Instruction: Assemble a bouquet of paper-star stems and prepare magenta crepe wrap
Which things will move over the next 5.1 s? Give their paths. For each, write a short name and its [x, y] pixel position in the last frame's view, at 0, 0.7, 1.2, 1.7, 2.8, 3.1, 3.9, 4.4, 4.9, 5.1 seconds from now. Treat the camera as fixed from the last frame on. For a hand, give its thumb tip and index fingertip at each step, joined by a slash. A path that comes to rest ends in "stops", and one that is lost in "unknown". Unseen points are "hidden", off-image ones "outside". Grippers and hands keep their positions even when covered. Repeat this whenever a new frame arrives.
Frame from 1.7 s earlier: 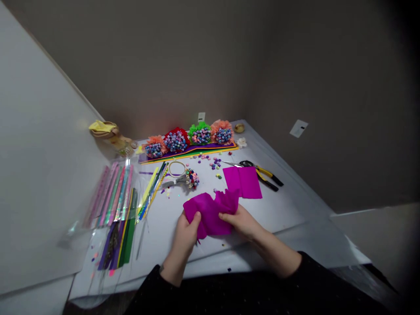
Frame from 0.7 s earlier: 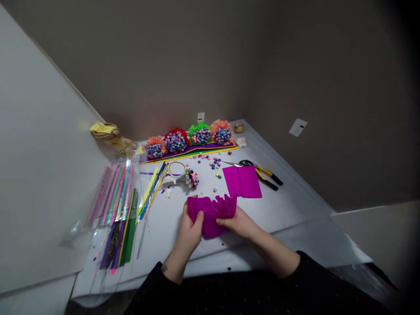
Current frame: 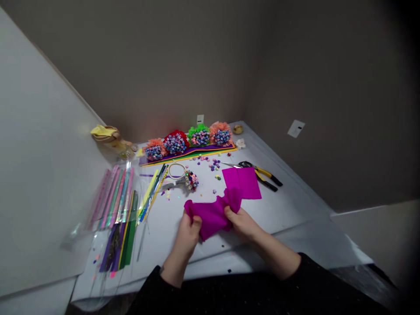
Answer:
left hand: [201, 214]/[198, 205] [187, 208]/[190, 207] [205, 214]/[198, 207] [180, 205]/[183, 202] unknown
right hand: [223, 209]/[216, 205] [221, 206]/[218, 202] [216, 221]/[214, 205] [223, 207]/[219, 200] [219, 212]/[217, 205] [215, 222]/[216, 208] [217, 214]/[222, 210] [217, 216]/[215, 203] [220, 207]/[221, 206] [217, 212]/[215, 207]

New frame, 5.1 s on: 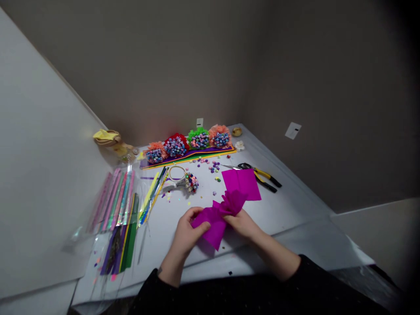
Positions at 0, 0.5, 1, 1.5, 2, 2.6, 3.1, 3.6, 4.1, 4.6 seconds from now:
magenta crepe paper sheet: [219, 218] [220, 220] [219, 214] [226, 205] [215, 206] [202, 210] [205, 185] [202, 178] [199, 187] [202, 189]
left hand: [210, 223]/[205, 211] [212, 219]/[210, 219] [211, 214]/[211, 212] [198, 201]/[197, 195] [223, 223]/[220, 208] [210, 216]/[207, 212] [202, 188]/[201, 186] [204, 185]/[202, 187] [202, 187]/[200, 189] [198, 187]/[200, 192]
right hand: [217, 214]/[216, 208] [212, 229]/[211, 218] [209, 233]/[204, 215] [212, 216]/[210, 202] [211, 216]/[214, 208] [215, 213]/[212, 211] [206, 187]/[204, 189] [207, 181]/[208, 184] [208, 181]/[204, 182] [207, 185]/[199, 185]

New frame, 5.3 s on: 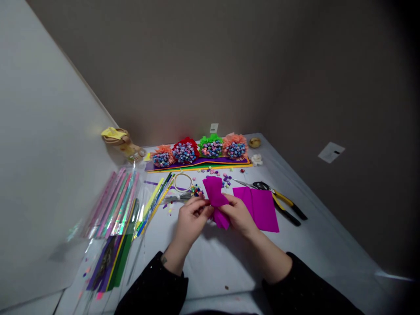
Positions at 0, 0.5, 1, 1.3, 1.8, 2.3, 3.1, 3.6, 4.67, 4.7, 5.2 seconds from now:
magenta crepe paper sheet: [216, 201] [209, 200] [214, 203] [216, 202] [215, 204] [213, 201] [216, 205] [211, 206] [219, 211] [219, 212] [225, 202]
left hand: [212, 206]/[213, 206] [212, 206]/[210, 207] [212, 207]/[210, 209] [211, 207]/[210, 209] [213, 210]/[212, 210] [217, 211]/[212, 205] [211, 210]/[210, 212] [212, 214]/[208, 208] [209, 209]/[211, 211] [209, 209]/[212, 211] [211, 215]/[219, 214]
right hand: [215, 203]/[215, 205] [214, 204]/[215, 204] [216, 206]/[218, 209] [215, 205]/[215, 205] [213, 208]/[216, 209] [217, 205]/[218, 208] [211, 208]/[215, 208] [214, 209]/[217, 212] [211, 212]/[214, 215] [211, 212]/[215, 215] [216, 205]/[216, 199]

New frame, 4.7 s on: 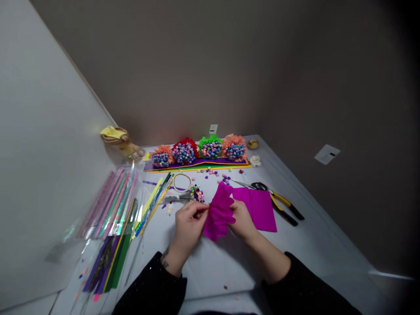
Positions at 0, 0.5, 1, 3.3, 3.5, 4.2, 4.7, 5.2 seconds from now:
magenta crepe paper sheet: [219, 212] [224, 203] [225, 202] [252, 199] [264, 188] [261, 189] [258, 188] [256, 188]
left hand: [209, 209]/[211, 211] [211, 215]/[219, 214] [211, 215]/[217, 217] [193, 205]/[196, 202] [148, 189]/[150, 184] [177, 200]/[180, 195] [177, 199]/[179, 200] [178, 200]/[179, 201]
right hand: [211, 212]/[214, 215] [216, 205]/[216, 199] [212, 206]/[211, 206] [237, 190]/[230, 186] [254, 194]/[255, 181] [252, 194]/[249, 183] [250, 192]/[245, 188] [247, 193]/[244, 188]

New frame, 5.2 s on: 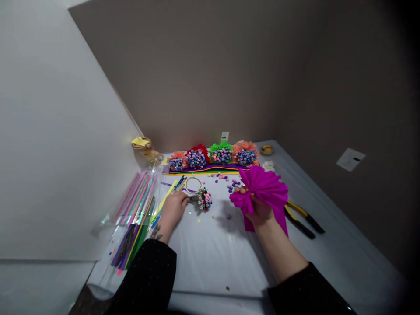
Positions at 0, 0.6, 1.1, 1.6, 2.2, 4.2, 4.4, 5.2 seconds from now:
magenta crepe paper sheet: [259, 191] [259, 190] [260, 190] [260, 190] [260, 189] hidden hidden [239, 200]
thin white tape roll: [193, 185] [193, 185] [193, 185] [193, 184] [187, 166] [207, 216] [210, 205] [222, 217]
left hand: [188, 199]/[190, 201] [191, 198]/[193, 199] [190, 199]/[192, 200] [184, 190]/[188, 190] [184, 174]/[187, 174] [203, 203]/[210, 199] [205, 203]/[206, 199] [218, 210]/[220, 212]

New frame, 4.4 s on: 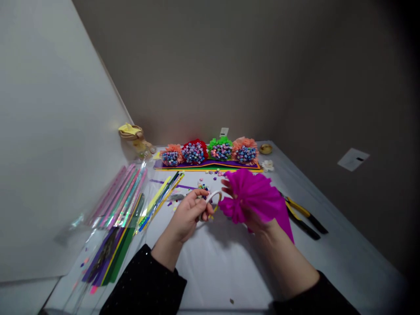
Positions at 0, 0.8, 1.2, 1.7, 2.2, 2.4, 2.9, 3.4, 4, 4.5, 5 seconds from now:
magenta crepe paper sheet: hidden [246, 197] [239, 210] [232, 212] [233, 212] [240, 214] [243, 220] [241, 221] [220, 211] [214, 208] [213, 209]
thin white tape roll: [213, 204] [227, 217] [218, 219] [219, 218] [219, 218] [219, 217] [217, 218] [221, 214] [232, 216] [225, 229] [224, 229]
left hand: [209, 201]/[208, 196] [222, 209]/[224, 211] [229, 217]/[226, 220] [231, 218]/[220, 220] [228, 217]/[223, 218] [226, 216]/[225, 219] [223, 215]/[222, 219] [226, 220]/[230, 230] [225, 220]/[221, 220] [220, 214]/[219, 206] [219, 218]/[221, 210]

